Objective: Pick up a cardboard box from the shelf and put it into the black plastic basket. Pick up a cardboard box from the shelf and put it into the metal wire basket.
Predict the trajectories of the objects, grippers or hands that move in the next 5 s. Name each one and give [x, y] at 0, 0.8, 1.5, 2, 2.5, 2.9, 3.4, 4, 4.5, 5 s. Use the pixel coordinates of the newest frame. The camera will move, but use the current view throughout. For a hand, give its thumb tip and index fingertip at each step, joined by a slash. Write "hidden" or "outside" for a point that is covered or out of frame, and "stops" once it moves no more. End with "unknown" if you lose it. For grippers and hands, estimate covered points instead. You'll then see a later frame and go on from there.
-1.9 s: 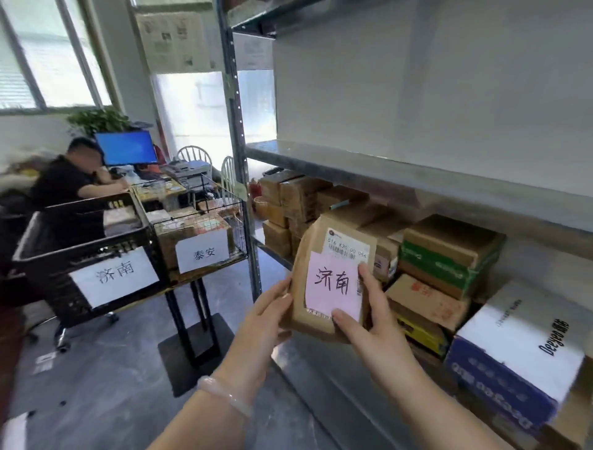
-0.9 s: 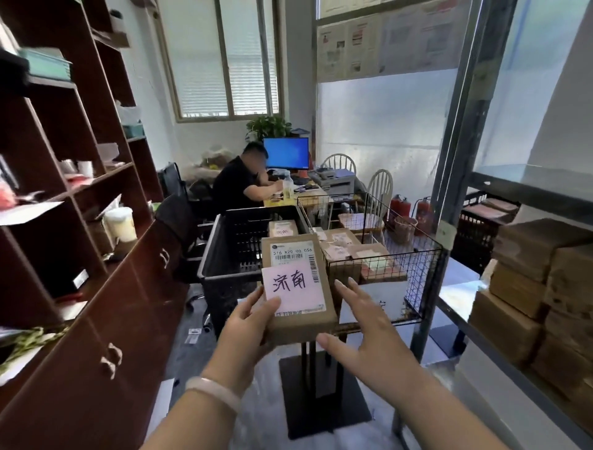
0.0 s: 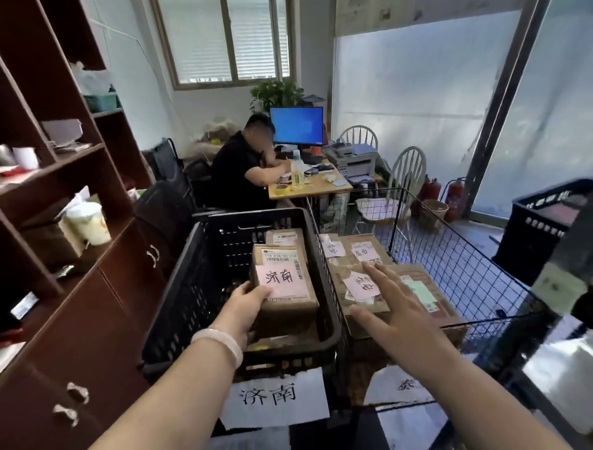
small cardboard box with pink 济南 note: [283, 283] [292, 305] stops
left hand: [268, 286]/[264, 280] [291, 314]/[280, 298] outside unknown
right hand: [352, 308]/[363, 259] [331, 297]/[354, 265] unknown

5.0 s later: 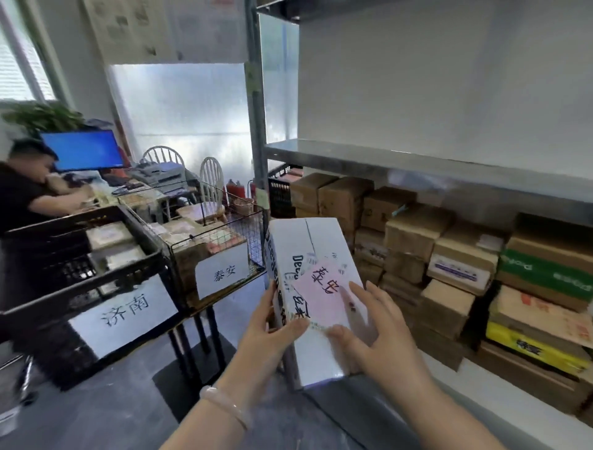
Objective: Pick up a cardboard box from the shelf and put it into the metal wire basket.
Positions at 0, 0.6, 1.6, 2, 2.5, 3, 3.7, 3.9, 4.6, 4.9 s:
white and blue Deeyeo box: [318, 297] [152, 258] [181, 197] [159, 208] [155, 219] [152, 213] [160, 218] stops
left hand: [312, 320]/[281, 281] [138, 275]/[119, 252] [133, 191]/[120, 186] [122, 203]/[112, 193] [123, 203]/[119, 194] [135, 201]/[128, 191] [231, 209]/[234, 185] [263, 229]/[270, 201] [530, 423]/[561, 358] outside
right hand: [328, 324]/[345, 283] [164, 269]/[184, 238] [191, 196]/[194, 194] [165, 206]/[172, 204] [163, 213]/[170, 210] [155, 210]/[166, 201] [229, 220]/[244, 193] [254, 235]/[279, 206] [511, 447]/outside outside

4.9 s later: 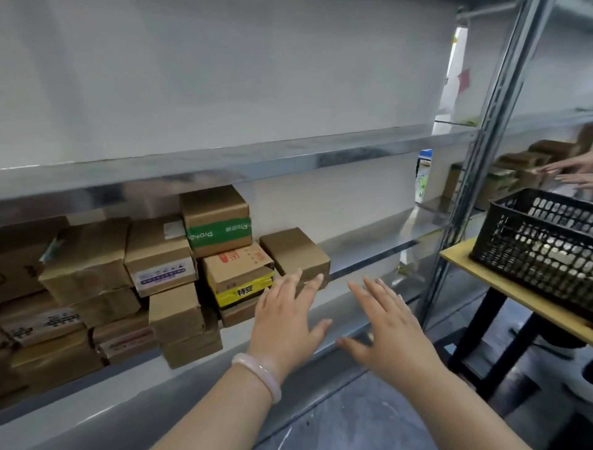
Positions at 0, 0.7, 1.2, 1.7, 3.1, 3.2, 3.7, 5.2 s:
plain cardboard box with pink 泰安 note: [296, 259] [296, 259] [295, 259] [306, 245] outside outside outside outside
left hand: [329, 315]/[318, 270] [320, 261]/[310, 239] [308, 255]/[290, 242] [318, 242]/[289, 230] outside outside unknown
right hand: [334, 336]/[351, 274] [331, 256]/[337, 232] [311, 248]/[313, 237] [334, 226]/[327, 221] outside/[93, 437] outside outside outside

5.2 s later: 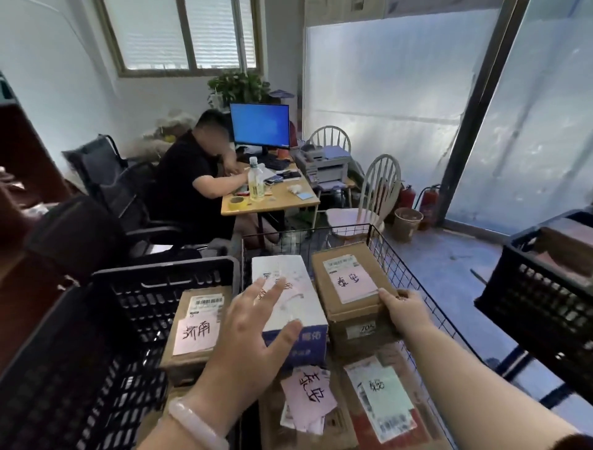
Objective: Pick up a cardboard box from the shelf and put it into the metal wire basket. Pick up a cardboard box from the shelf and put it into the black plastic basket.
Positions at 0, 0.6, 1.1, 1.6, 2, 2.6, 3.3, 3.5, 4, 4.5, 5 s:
plain cardboard box with pink 泰安 note: [356, 292] [336, 286] stops
left hand: [297, 320]/[285, 275] [330, 322]/[320, 277] outside/[442, 407] unknown
right hand: [379, 288]/[392, 293] [356, 305]/[373, 279] outside unknown

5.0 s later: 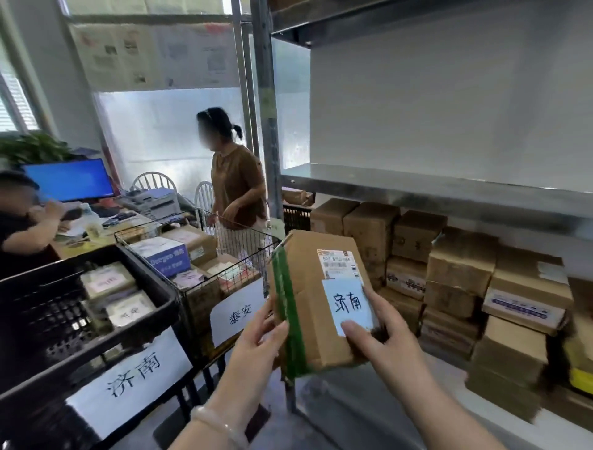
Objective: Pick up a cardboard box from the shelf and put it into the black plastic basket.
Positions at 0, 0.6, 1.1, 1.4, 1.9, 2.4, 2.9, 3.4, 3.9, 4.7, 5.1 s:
cardboard box with green tape: [321, 302] [182, 277] [78, 268] [61, 287] [43, 310] [53, 332] stops
cardboard box with yellow tape and red print: [580, 353] [580, 353] [580, 353] [580, 353] [580, 353] [580, 353] [580, 353] [580, 353] [580, 353] [580, 353] outside
left hand: [291, 322]/[279, 293] [158, 297]/[140, 271] [55, 272]/[28, 270] [41, 282]/[12, 289] [42, 304]/[7, 305] [67, 327]/[34, 325] [90, 275]/[67, 262] [191, 258]/[183, 229] [354, 301]/[351, 252] [575, 366]/[579, 316] outside
right hand: [343, 322]/[362, 286] [202, 280]/[214, 253] [157, 247]/[157, 233] [148, 242]/[146, 230] [112, 265]/[109, 245] [98, 273]/[90, 256] [110, 274]/[114, 246] [190, 267]/[203, 232] [355, 308]/[386, 264] outside outside

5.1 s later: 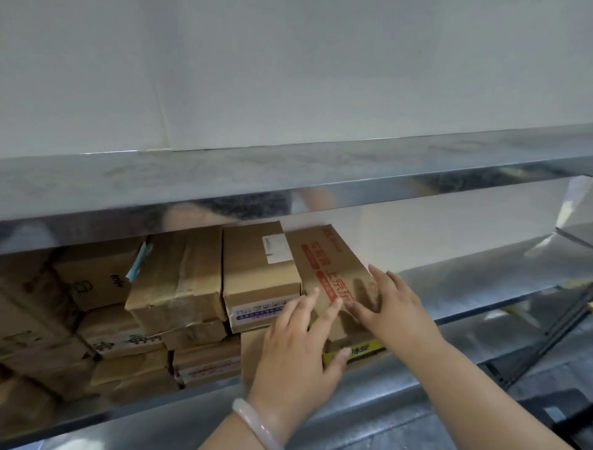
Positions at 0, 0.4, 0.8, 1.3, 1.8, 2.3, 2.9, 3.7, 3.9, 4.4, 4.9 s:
cardboard box with yellow tape and red print: [335, 289] [340, 285] [384, 296] [440, 343] [308, 449] hidden hidden hidden hidden hidden hidden
left hand: [349, 347]/[338, 290] [367, 327]/[335, 285] [397, 319]/[360, 288] [498, 391]/[378, 337] outside unknown
right hand: [345, 299]/[371, 262] [362, 295]/[366, 284] [426, 320]/[421, 297] [557, 396]/[518, 355] outside/[378, 439] unknown

